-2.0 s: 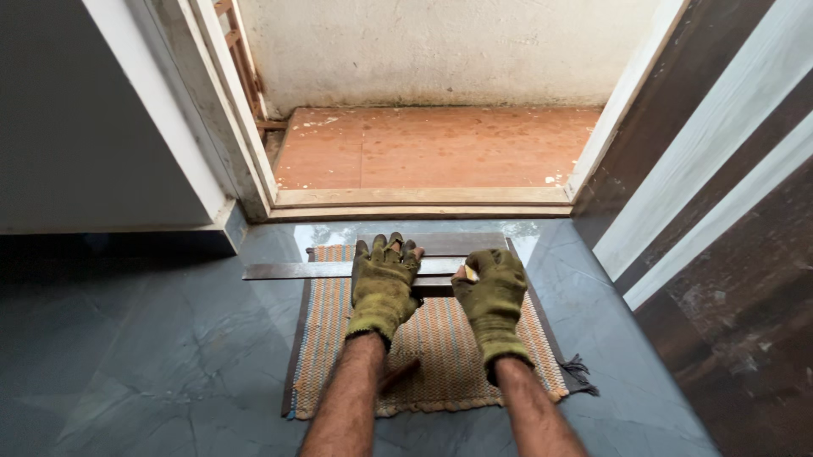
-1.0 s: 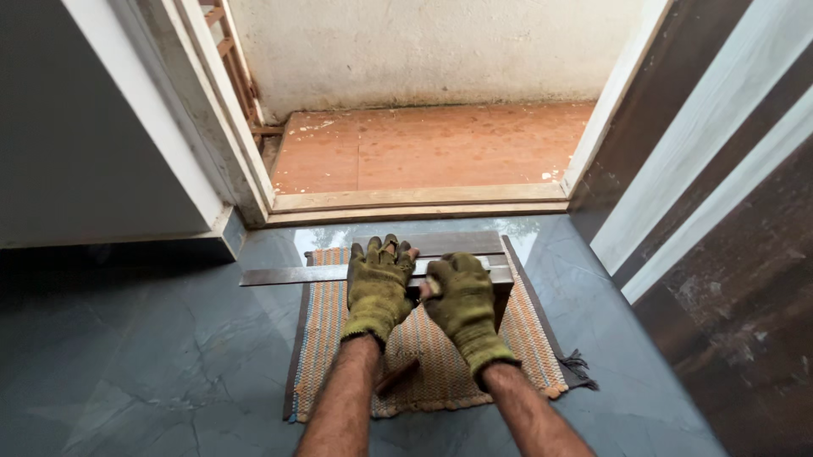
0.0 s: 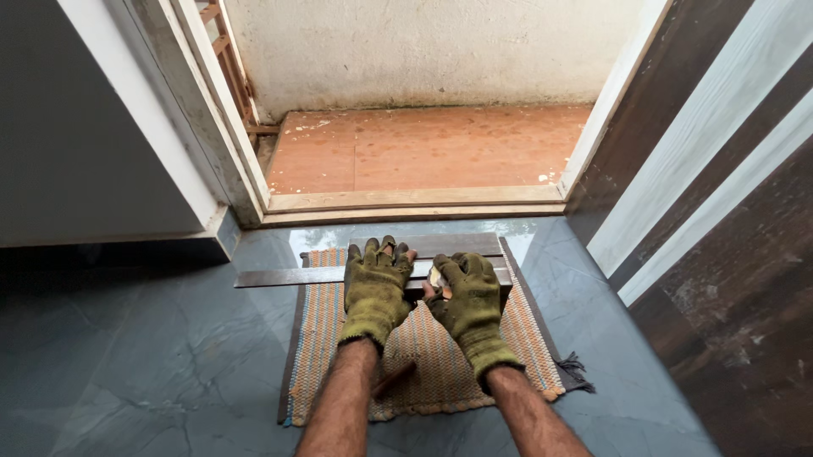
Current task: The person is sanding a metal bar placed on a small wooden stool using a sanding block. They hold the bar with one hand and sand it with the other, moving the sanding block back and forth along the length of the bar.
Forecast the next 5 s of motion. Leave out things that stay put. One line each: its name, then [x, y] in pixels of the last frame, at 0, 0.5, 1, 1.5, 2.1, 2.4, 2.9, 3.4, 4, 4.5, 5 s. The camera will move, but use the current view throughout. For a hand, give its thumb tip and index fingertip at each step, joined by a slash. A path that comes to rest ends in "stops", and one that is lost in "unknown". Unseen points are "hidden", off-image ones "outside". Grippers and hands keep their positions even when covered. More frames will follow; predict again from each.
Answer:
long flat metal bar: [362, 273] [360, 272] [359, 273] [358, 272] [369, 268] [371, 266] [388, 270] stops
small pale sanding block: [440, 277] [439, 273] [449, 275] [465, 275] [452, 275] [464, 271] [450, 276] [438, 275] [409, 281] [426, 279] [497, 268]
left hand: [419, 302]/[413, 249] [420, 301]/[411, 248] [417, 309]/[412, 249] [405, 280]/[385, 256] [406, 271]/[375, 262] [411, 274]/[379, 260] [416, 274]/[382, 250] [390, 317]/[377, 242] [383, 298]/[378, 241] [384, 301]/[377, 243] [383, 304]/[377, 242]
right hand: [427, 284]/[441, 259] [435, 280]/[444, 266] [439, 278]/[451, 261] [456, 278]/[462, 258] [443, 275]/[451, 256] [453, 271]/[459, 256] [443, 274]/[449, 259] [431, 279]/[439, 262] [402, 288]/[412, 271] [414, 284]/[425, 265] [487, 271]/[501, 256]

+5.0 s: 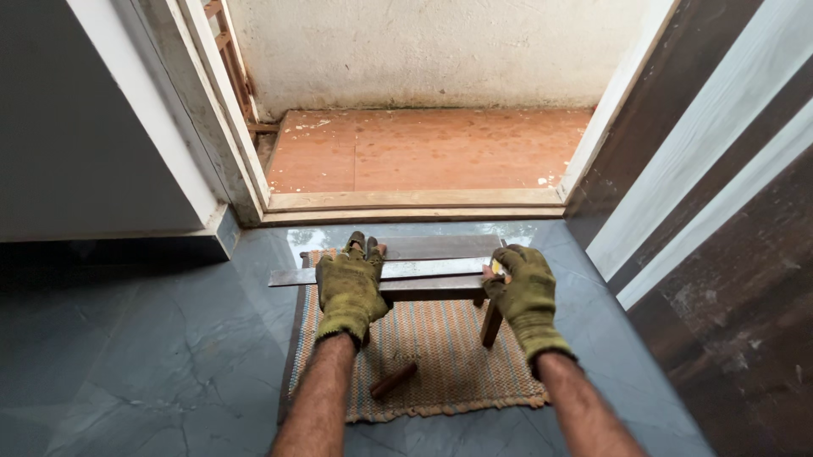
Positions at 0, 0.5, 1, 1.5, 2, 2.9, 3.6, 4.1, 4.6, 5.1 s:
small pale sanding block: [499, 268] [443, 278] [412, 279] [525, 273] [521, 284] [450, 275] [469, 269] [407, 282] [409, 280] [473, 273]
right hand: [489, 271]/[503, 256] [437, 280]/[441, 258] [409, 281]/[416, 263] [521, 275]/[528, 272] [522, 288]/[510, 280] [441, 281]/[444, 256] [457, 281]/[463, 255] [404, 296]/[413, 271] [406, 289]/[411, 266] [460, 276]/[472, 260]

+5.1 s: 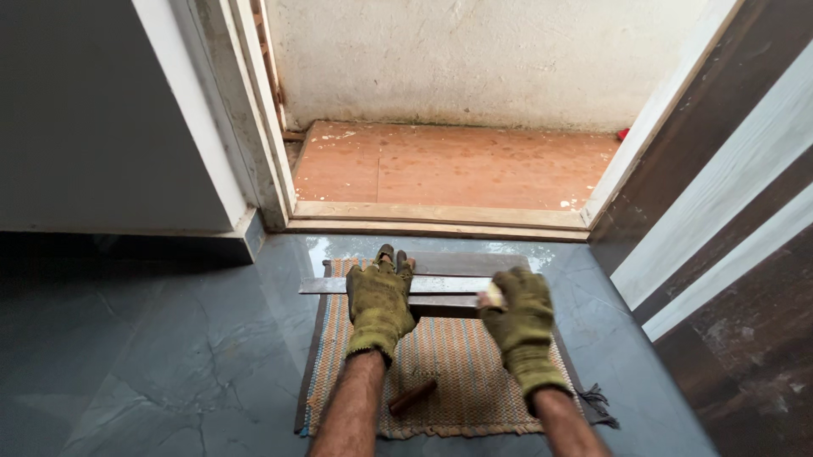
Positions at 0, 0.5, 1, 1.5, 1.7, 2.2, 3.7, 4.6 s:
long flat metal bar: [422, 284] [419, 286] [420, 286] [421, 282] [419, 284] [423, 282] [466, 291] [465, 290]
small pale sanding block: [497, 294] [493, 294] [456, 298] [457, 295] [457, 297] [458, 296] [449, 308] [474, 303]
left hand: [411, 317]/[407, 259] [409, 317]/[405, 258] [409, 317]/[404, 258] [408, 315]/[404, 259] [414, 316]/[405, 260] [422, 320]/[407, 263] [429, 295]/[394, 260] [422, 301]/[391, 263]
right hand: [484, 297]/[497, 281] [483, 301]/[493, 277] [442, 301]/[459, 279] [444, 301]/[461, 278] [444, 301]/[461, 281] [445, 300]/[462, 276] [446, 308]/[454, 298] [466, 306]/[471, 297]

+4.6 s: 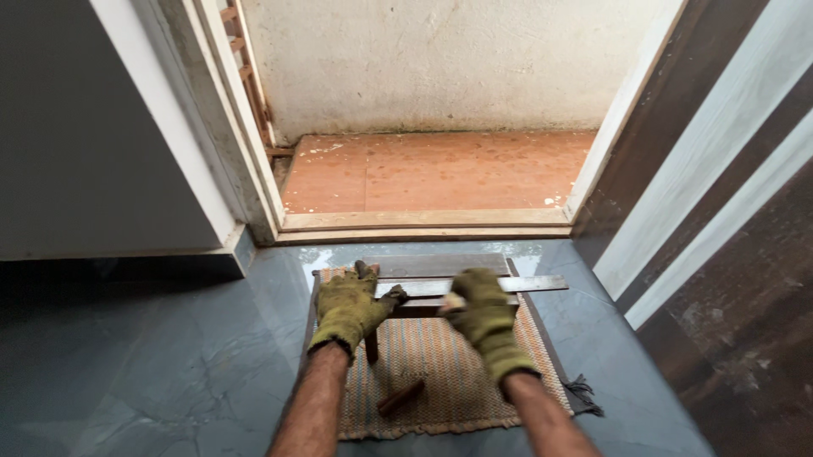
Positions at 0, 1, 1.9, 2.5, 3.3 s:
small pale sanding block: [456, 300] [460, 294] [462, 300] [420, 301] [492, 290]
left hand: [403, 299]/[374, 265] [401, 294]/[377, 269] [399, 292]/[377, 268] [402, 291]/[375, 267] [352, 303]/[345, 286]
right hand: [449, 303]/[453, 294] [450, 301]/[461, 293] [453, 302]/[459, 289] [414, 306]/[420, 289] [480, 301]/[481, 280]

